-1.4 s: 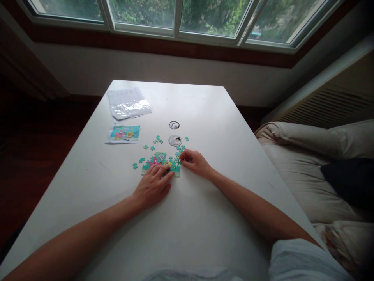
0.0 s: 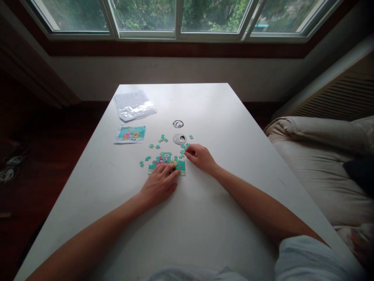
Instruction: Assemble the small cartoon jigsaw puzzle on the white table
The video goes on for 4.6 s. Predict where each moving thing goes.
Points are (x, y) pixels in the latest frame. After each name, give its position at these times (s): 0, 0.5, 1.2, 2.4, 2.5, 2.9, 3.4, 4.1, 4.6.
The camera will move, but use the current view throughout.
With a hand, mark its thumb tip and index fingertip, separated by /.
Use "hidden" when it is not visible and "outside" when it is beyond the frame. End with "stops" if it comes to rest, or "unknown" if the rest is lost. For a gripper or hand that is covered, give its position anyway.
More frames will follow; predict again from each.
partly assembled cartoon jigsaw puzzle: (167, 165) (168, 167) (161, 167) (164, 171) (164, 171) (164, 170) (160, 167) (163, 174) (163, 174)
small turquoise jigsaw piece: (191, 137) (192, 137) (183, 143) (181, 146) (181, 146) hidden hidden hidden hidden
left hand: (175, 182)/(180, 173) (175, 186)/(181, 175) (172, 181)/(178, 174) (173, 181)/(177, 172) (174, 180)/(178, 172) (173, 180)/(177, 172) (169, 177)/(173, 169) (173, 180)/(177, 174) (172, 178)/(176, 173)
right hand: (186, 153)/(188, 155) (191, 139)/(191, 137) (184, 146)/(182, 143) (179, 149)/(181, 146) (179, 149)/(180, 146) (180, 149)/(178, 146) (176, 153)/(177, 153) (180, 147)/(178, 147) (178, 146)/(175, 146)

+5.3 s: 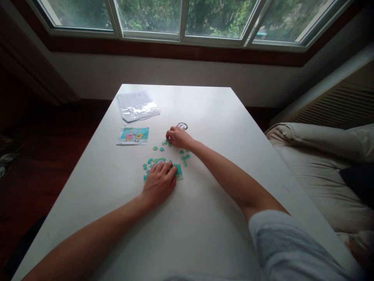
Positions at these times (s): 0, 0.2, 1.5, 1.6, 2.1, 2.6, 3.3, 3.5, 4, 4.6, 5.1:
partly assembled cartoon jigsaw puzzle: (164, 170) (165, 170) (165, 171) (166, 171) (166, 170) (165, 173) (165, 174) (165, 173) (166, 172) (169, 172) (183, 184)
small turquoise jigsaw piece: (168, 138) (169, 140) (173, 142) (173, 143) (177, 152) (182, 165) (181, 165) (181, 165) (182, 164) hidden hidden
left hand: (175, 177)/(178, 171) (174, 177)/(177, 170) (183, 190)/(188, 184) (183, 191)/(188, 183) (180, 185)/(185, 177) (181, 187)/(184, 182) (180, 187)/(184, 182) (180, 187)/(184, 182) (179, 190)/(184, 182) (152, 188)/(154, 178) (159, 195)/(166, 185)
right hand: (170, 140)/(167, 139) (171, 142)/(169, 140) (174, 145)/(172, 143) (173, 145)/(172, 143) (178, 152)/(176, 150) (182, 163)/(182, 163) (180, 165)/(181, 164) (180, 166)/(181, 164) (181, 166)/(182, 163) (184, 162)/(185, 162) (188, 156)/(189, 158)

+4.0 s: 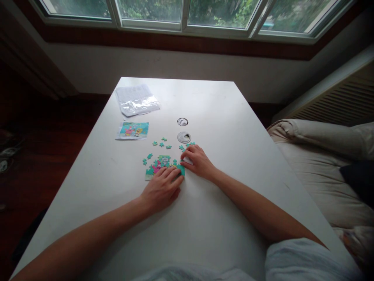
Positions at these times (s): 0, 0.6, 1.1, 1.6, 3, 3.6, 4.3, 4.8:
partly assembled cartoon jigsaw puzzle: (165, 169) (168, 170) (182, 182) (183, 181) (171, 173) stops
left hand: (178, 187)/(183, 179) (151, 185)/(154, 175) (158, 193)/(165, 182) (158, 193)/(165, 186) (152, 190)/(158, 180) (155, 192)/(161, 183) stops
right hand: (181, 163)/(182, 160) (184, 159)/(185, 159) (188, 152)/(189, 155) (197, 142)/(197, 144) (195, 147)/(194, 145) (191, 151)/(191, 150) (193, 151)/(192, 149) (195, 151)/(191, 149)

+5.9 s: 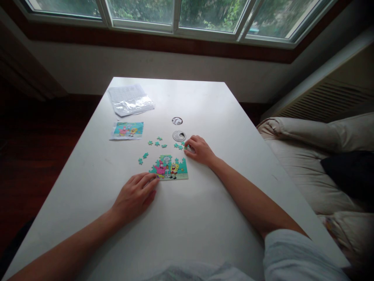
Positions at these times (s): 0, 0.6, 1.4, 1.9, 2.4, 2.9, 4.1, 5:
partly assembled cartoon jigsaw puzzle: (169, 168) (169, 168) (171, 166) (171, 179) (171, 179) (171, 179) (170, 176) (171, 175)
small turquoise jigsaw piece: (145, 155) (145, 155) (145, 155) (144, 155) (145, 156) (148, 158) (154, 161) (156, 162)
left hand: (153, 190)/(160, 182) (153, 189)/(159, 181) (154, 189)/(162, 180) (152, 188)/(158, 182) (152, 188)/(158, 182) (151, 188)/(158, 181) (151, 186)/(158, 178) (154, 186)/(158, 172)
right hand: (186, 151)/(186, 148) (185, 148)/(187, 148) (173, 153)/(173, 154) (149, 155)/(145, 153) (147, 157)/(145, 155) (154, 158)/(151, 158) (155, 162)/(155, 160) (162, 165)/(156, 161)

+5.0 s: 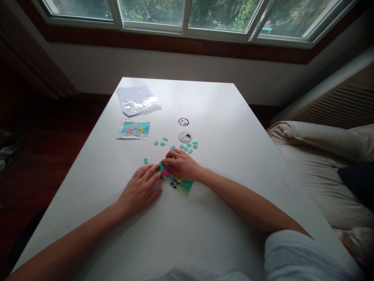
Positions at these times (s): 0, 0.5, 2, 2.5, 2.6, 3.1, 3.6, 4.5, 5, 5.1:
small turquoise jigsaw piece: (146, 161) (146, 161) (146, 161) (146, 161) (146, 161) (146, 160) (156, 161) (158, 166) stops
left hand: (159, 188)/(164, 173) (155, 184)/(160, 175) (155, 185)/(161, 177) (156, 189)/(163, 182) (157, 190)/(164, 184) (157, 193)/(164, 188) (155, 189)/(163, 183) stops
right hand: (168, 167)/(162, 163) (180, 149)/(177, 150) (185, 143)/(182, 143) (170, 155)/(168, 155) (160, 161)/(159, 159) (148, 162)/(145, 157) (159, 159)/(156, 158) (161, 164)/(158, 166) stops

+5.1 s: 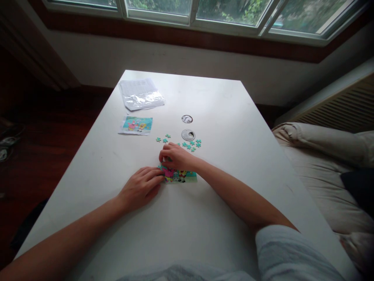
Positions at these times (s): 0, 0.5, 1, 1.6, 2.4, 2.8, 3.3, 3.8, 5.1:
partly assembled cartoon jigsaw puzzle: (179, 173) (179, 173) (179, 173) (191, 169) stops
left hand: (158, 185)/(166, 180) (156, 185)/(165, 181) (161, 186)/(170, 180) (174, 181)/(183, 174) (175, 176)/(186, 169) stops
right hand: (163, 164)/(162, 163) (189, 140)/(186, 140) (197, 150)/(194, 149) (200, 149)/(200, 148) (205, 144)/(200, 144) (201, 147)/(197, 146) (198, 152)/(197, 148) (195, 154)/(194, 151) (198, 155)/(199, 152)

